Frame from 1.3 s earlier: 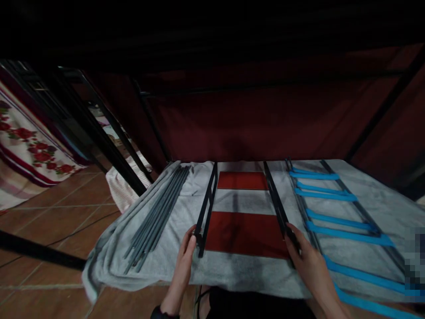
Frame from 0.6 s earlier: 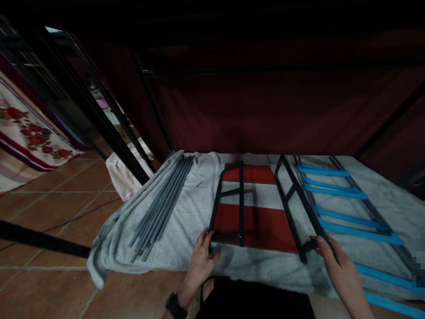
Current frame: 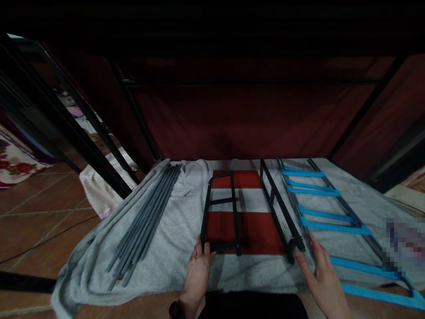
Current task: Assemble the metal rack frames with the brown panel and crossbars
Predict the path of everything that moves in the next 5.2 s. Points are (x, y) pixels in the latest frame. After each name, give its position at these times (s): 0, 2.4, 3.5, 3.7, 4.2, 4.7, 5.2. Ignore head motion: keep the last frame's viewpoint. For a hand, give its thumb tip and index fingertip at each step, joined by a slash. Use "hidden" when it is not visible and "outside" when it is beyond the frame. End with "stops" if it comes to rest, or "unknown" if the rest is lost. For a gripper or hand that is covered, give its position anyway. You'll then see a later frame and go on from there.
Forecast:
black metal side frame: (222, 202) (201, 202) (199, 200) (203, 200) (203, 201) (198, 199) (199, 198)
black metal side frame: (278, 202) (285, 199) stops
left hand: (209, 252)/(208, 245) (200, 246)/(200, 238) (197, 246)/(196, 239) (199, 246)/(196, 239) (199, 247)/(199, 241) (197, 246)/(196, 237) (196, 245)/(196, 241)
right hand: (301, 254)/(310, 235) (295, 255)/(290, 250) (295, 250)/(292, 249) stops

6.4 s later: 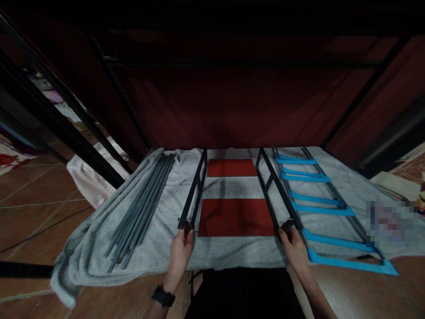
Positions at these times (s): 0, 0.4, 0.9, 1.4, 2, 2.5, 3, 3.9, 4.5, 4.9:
black metal side frame: (195, 188) (195, 188) (195, 187) (193, 189) (193, 189) (194, 190) (192, 192) (189, 194) stops
right hand: (281, 231)/(283, 227) (279, 231)/(281, 226) (282, 236)/(287, 229) (227, 204)/(227, 202) (220, 201)/(224, 199) (220, 205)/(225, 202) (223, 202)/(229, 200) (229, 210)/(235, 205) (226, 212)/(231, 209) (224, 213)/(230, 209)

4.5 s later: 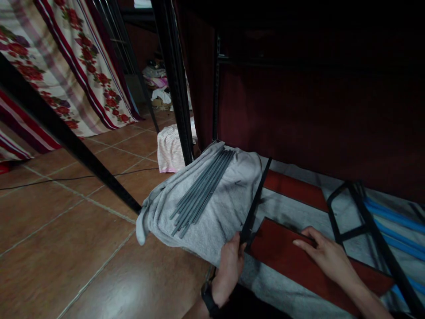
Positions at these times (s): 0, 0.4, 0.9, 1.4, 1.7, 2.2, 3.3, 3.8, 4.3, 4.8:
black metal side frame: (256, 200) (254, 199) (253, 196) (258, 197) (258, 198) (260, 201) (275, 196) (276, 198) stops
black metal side frame: (362, 233) (362, 233) (362, 233) (362, 233) (362, 233) (362, 233) (360, 237) (370, 240) (364, 237) (372, 240)
wide reddish-brown panel: (309, 263) (309, 261) (318, 263) (325, 266) (325, 267) (330, 272) (334, 273) (339, 281) (344, 286) (345, 289)
left hand: (242, 244)/(245, 244) (244, 243)/(246, 240) (249, 243)/(248, 239) (250, 246)/(247, 239) (250, 245)/(247, 239) (249, 247)/(243, 226) (279, 229)/(284, 230) (280, 238)/(285, 238) (281, 247)/(284, 247) (281, 248)/(285, 247)
right hand: (298, 241)/(303, 239) (296, 240)/(302, 239) (298, 241)/(303, 238) (298, 240)/(302, 236) (304, 246)/(302, 237) (309, 247)/(301, 237) (412, 288)/(397, 278) (421, 294)/(401, 290) outside/(405, 285) outside

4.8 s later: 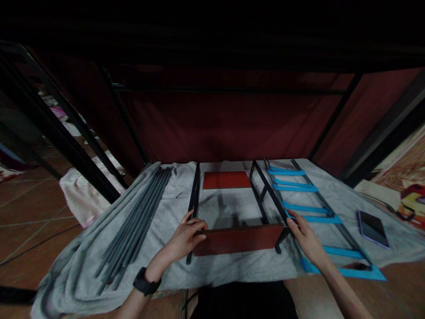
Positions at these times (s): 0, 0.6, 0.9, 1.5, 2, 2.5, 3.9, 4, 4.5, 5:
black metal side frame: (195, 199) (192, 203) (189, 204) (187, 206) (185, 209) (182, 212) (179, 211) stops
left hand: (204, 237)/(206, 235) (204, 236)/(206, 233) (190, 228)/(198, 227) (181, 231)/(183, 218) (175, 239)/(181, 228) (177, 239)/(179, 246) (177, 246)/(180, 251) (177, 246)/(180, 251) (179, 247)/(182, 251) (178, 250)/(182, 254)
right hand: (289, 221)/(287, 211) (231, 237)/(225, 228) (231, 237)/(229, 236) (233, 237)/(230, 235) (233, 239)/(230, 235) (236, 242)/(234, 237) (241, 244)/(240, 236) (241, 244)/(241, 236) (243, 245)/(241, 236) (240, 247)/(239, 239)

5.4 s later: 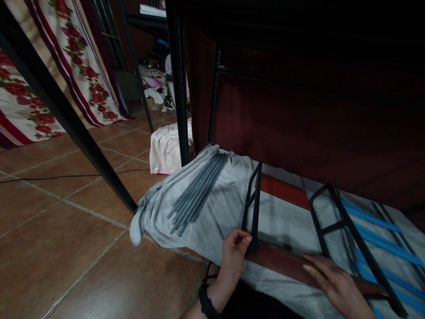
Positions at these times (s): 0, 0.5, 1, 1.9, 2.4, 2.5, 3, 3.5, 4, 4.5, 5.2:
black metal side frame: (252, 201) (258, 207) (262, 208) (267, 208) stops
wide reddish-brown panel: (305, 269) (307, 267) (312, 270) (313, 270) stops
left hand: (251, 237)/(250, 241) (254, 240)/(249, 239) (256, 241)/(250, 237) (258, 236)/(251, 242) (258, 236)/(251, 242) (258, 237)/(252, 241) (255, 234)/(247, 243) (260, 239)/(253, 240) (258, 237)/(250, 242) (259, 236)/(250, 244) (242, 238)/(242, 236)
right hand: (307, 271)/(301, 259) (306, 266)/(299, 256) (308, 265)/(299, 255) stops

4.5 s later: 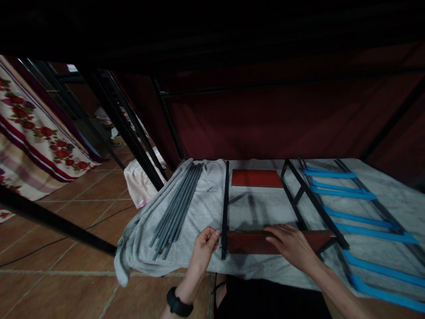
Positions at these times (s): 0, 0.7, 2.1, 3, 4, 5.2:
left hand: (220, 232)/(218, 242) (215, 239)/(217, 237) (221, 251)/(224, 245) (220, 244)/(221, 243) (223, 253)/(224, 249) (222, 247)/(222, 253)

